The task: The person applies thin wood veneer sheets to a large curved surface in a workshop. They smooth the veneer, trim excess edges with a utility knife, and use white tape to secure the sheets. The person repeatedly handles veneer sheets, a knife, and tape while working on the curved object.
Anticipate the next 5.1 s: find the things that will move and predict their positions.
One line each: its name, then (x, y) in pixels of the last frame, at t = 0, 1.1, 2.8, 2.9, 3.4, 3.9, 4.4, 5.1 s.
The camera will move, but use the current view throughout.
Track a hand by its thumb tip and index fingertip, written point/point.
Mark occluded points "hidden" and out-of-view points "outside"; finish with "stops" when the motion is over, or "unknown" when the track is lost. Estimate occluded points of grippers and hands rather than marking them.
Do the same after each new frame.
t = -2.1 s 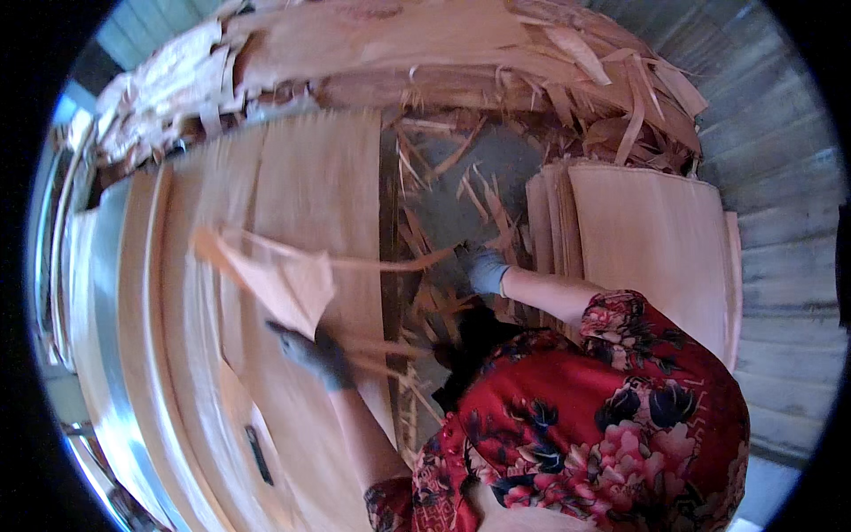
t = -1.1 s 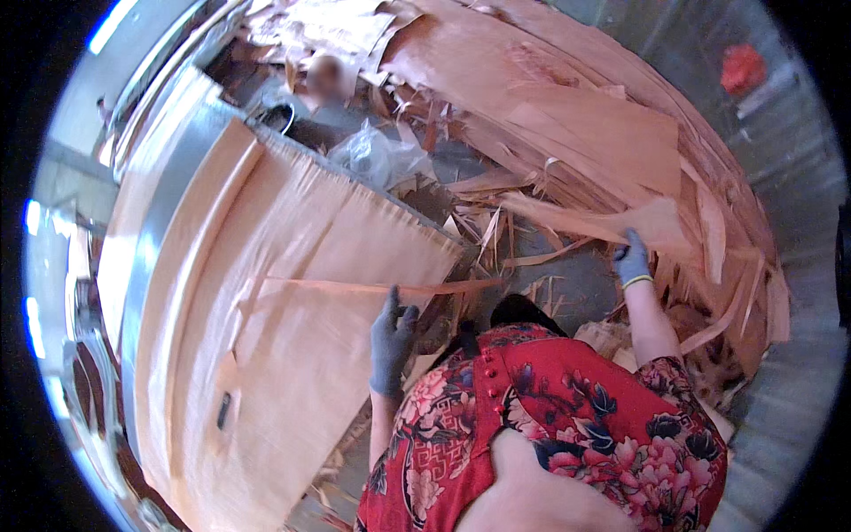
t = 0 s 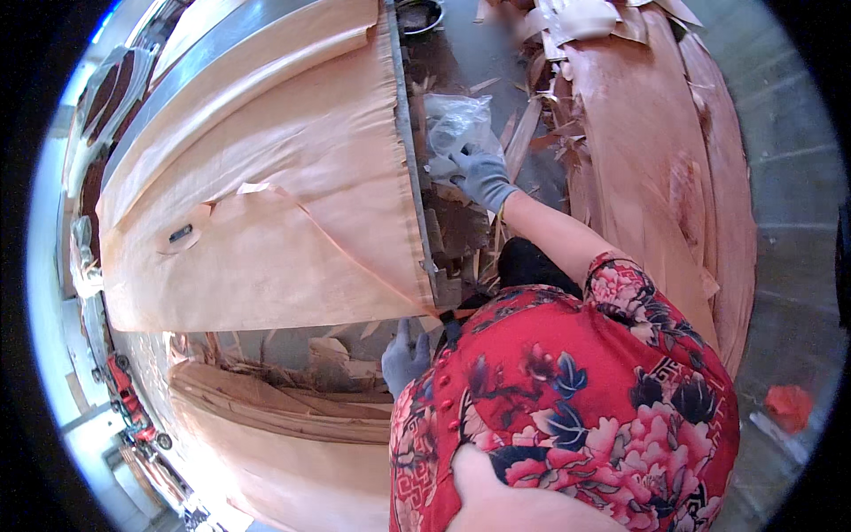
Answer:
white tape strip: hidden (510, 118) (437, 23) (437, 22) (413, 20) (411, 46) (453, 174) (504, 393)
left hand: (422, 335)/(399, 318) (490, 152)/(486, 154) (432, 26)/(432, 31) (433, 25)/(433, 30) (408, 44)/(412, 53) (407, 54)/(412, 59) (454, 215)/(452, 221) (542, 484)/(548, 484)
right hand: (457, 176)/(457, 158) (522, 75)/(518, 68) (446, 15)/(424, 18) (444, 16)/(421, 19) (430, 9)/(419, 4) (423, 44)/(409, 37) (438, 70)/(415, 71) (437, 238)/(429, 240)

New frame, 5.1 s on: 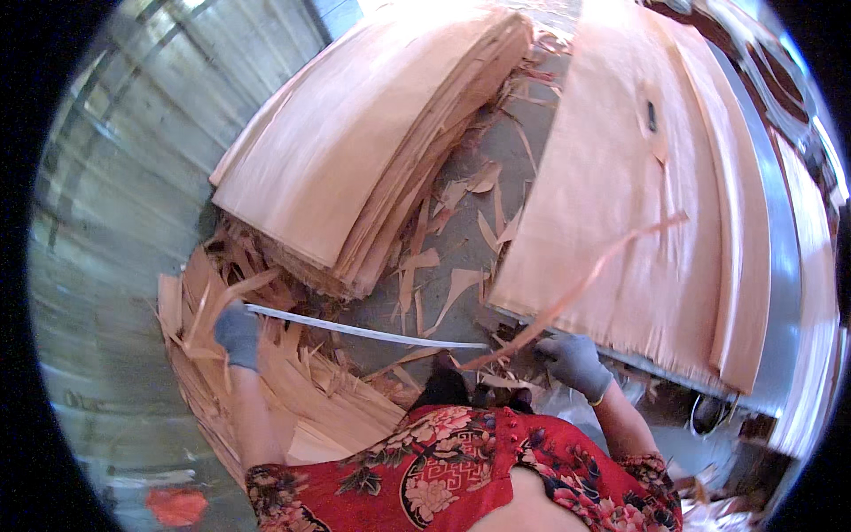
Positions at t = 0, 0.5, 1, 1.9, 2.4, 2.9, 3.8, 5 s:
white tape strip: (362, 331) (407, 253) (454, 180) (550, 120) (583, 121) (573, 106) (560, 99) (602, 92)
left hand: (255, 308)/(251, 312) (397, 260)/(401, 262) (378, 149)/(382, 152) (557, 73)/(566, 77) (594, 68)/(607, 73) (629, 118)/(658, 110) (611, 108)/(632, 112) (598, 77)/(612, 79)
right hand: (541, 361)/(542, 352) (390, 262)/(392, 253) (463, 156)/(462, 164) (601, 123)/(592, 125) (610, 127)/(603, 129) (623, 126)/(619, 127) (627, 123)/(611, 130) (601, 89)/(591, 92)

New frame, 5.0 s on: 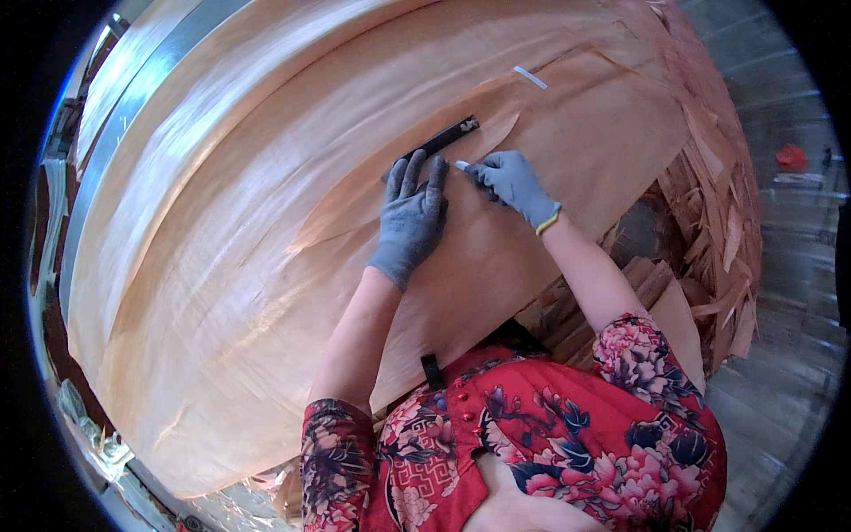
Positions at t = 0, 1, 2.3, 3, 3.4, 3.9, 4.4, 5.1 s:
white tape strip: (465, 168) (386, 229) (386, 285) (336, 259) (455, 275) (484, 255) (480, 208) (433, 177)
left hand: (436, 203)/(441, 163) (328, 252)/(280, 233) (305, 243)/(293, 223) (321, 245)/(301, 226) (329, 249)/(295, 220) (385, 259)/(393, 225) (368, 219)/(347, 171) (400, 185)/(396, 150)
right hand: (470, 169)/(481, 183) (398, 233)/(401, 247) (312, 223)/(325, 244) (343, 265)/(357, 285) (390, 222)/(410, 240) (416, 221)/(438, 223) (390, 156)/(420, 149) (440, 180)/(442, 181)

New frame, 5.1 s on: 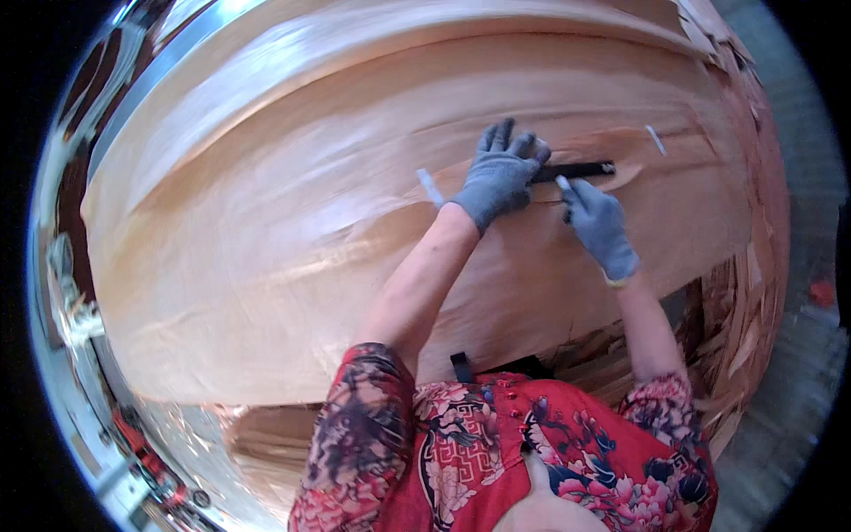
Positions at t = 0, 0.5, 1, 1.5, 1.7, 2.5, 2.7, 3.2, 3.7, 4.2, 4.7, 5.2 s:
long thin veneer strip: (705, 136) (705, 136) (705, 136) (705, 136) (705, 136) (705, 136) (705, 136) (705, 136) (705, 136) (702, 129) (724, 337) hidden
white tape strip: (564, 185) (625, 270) (644, 196) (651, 141) (643, 137) (678, 90) (682, 90) (710, 167) (724, 213) (721, 169) (708, 357) (730, 279)
black utility knife: (572, 170) (572, 170) (572, 170) (572, 170) (572, 170) (572, 170) (572, 170) (572, 170) (628, 106) (568, 105) (537, 98) (674, 126)
left hand: (529, 178)/(539, 144) (524, 149)/(500, 111) (556, 184)/(550, 171) (608, 113)/(605, 78) (614, 92)/(618, 54) (601, 101)/(608, 80) (609, 102)/(617, 63) (585, 148)/(589, 117) (584, 124)/(581, 93) (578, 104)/(572, 83) (561, 102)/(552, 96) (690, 137)/(685, 127)
right hand: (571, 191)/(569, 192) (640, 201)/(632, 194) (581, 181)/(568, 180) (622, 78)/(622, 91) (613, 78)/(617, 92) (650, 59)/(649, 57) (652, 60)/(654, 59) (717, 183)/(715, 180) (726, 219)/(726, 214) (712, 133)/(710, 133) (725, 341)/(722, 345) (731, 279)/(728, 283)

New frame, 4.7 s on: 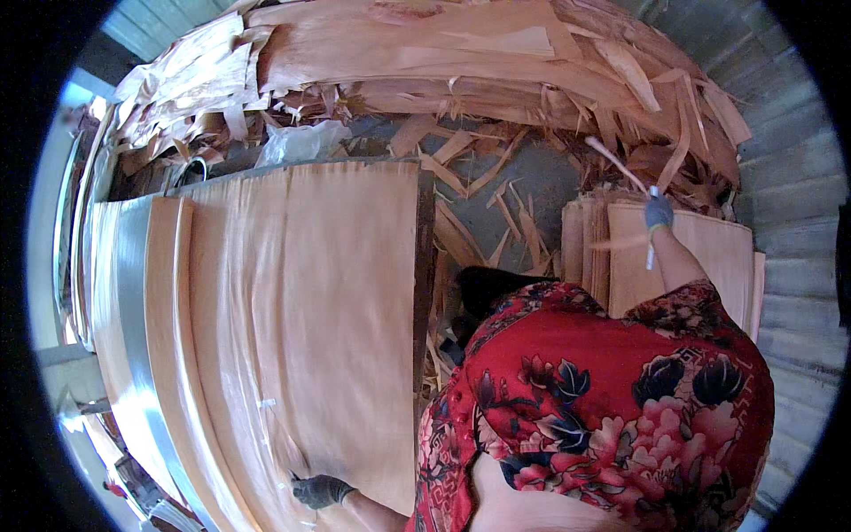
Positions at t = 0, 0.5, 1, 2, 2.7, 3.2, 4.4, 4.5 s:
white tape strip: (652, 239) (568, 134) (597, 139) (484, 76) (473, 119) (240, 287) hidden hidden
black utility knife: (296, 481) (302, 349) (323, 285) (330, 278) (346, 414) hidden (195, 337) (193, 333)
left hand: (298, 481)/(294, 482) (309, 352)/(298, 350) (332, 289)/(317, 293) (334, 290)/(322, 284) (354, 408)/(344, 409) (405, 445)/(399, 448) (207, 313)/(196, 312) (202, 310)/(192, 310)
right hand: (647, 196)/(650, 199) (569, 136)/(573, 140) (575, 118)/(580, 121) (452, 71)/(460, 75) (470, 119)/(478, 124) (244, 285)/(253, 273) (191, 327)/(211, 338) (190, 324)/(209, 337)

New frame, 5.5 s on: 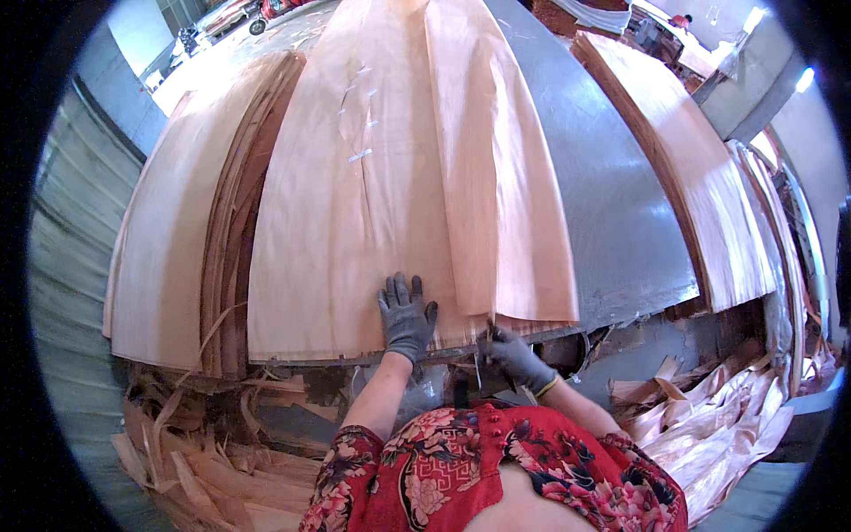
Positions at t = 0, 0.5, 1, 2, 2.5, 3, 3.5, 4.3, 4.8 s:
black utility knife: (489, 340) (615, 355) (656, 312) (666, 308) (610, 354) hidden hidden hidden hidden
long thin wooden stick: (491, 323) (610, 329) (632, 301) (611, 315) stops
large veneer sheet: (406, 180) (435, 172) (495, 169) (465, 169) (465, 169) (465, 169) (465, 169) (402, 210) (407, 208)
left hand: (433, 305)/(415, 279) (434, 302)/(416, 276) (408, 306)/(393, 278) (406, 307)/(392, 278) (326, 317)/(288, 307) (271, 321)/(238, 326) (291, 337)/(259, 356) (268, 335)/(231, 365) (274, 316)/(235, 345)
right hand: (483, 348)/(480, 339) (601, 353)/(600, 343) (660, 300)/(656, 297) (663, 303)/(653, 294) (614, 304)/(602, 308) (577, 345)/(569, 350) (578, 355)/(570, 360) (576, 364)/(570, 371) (576, 368)/(570, 376)

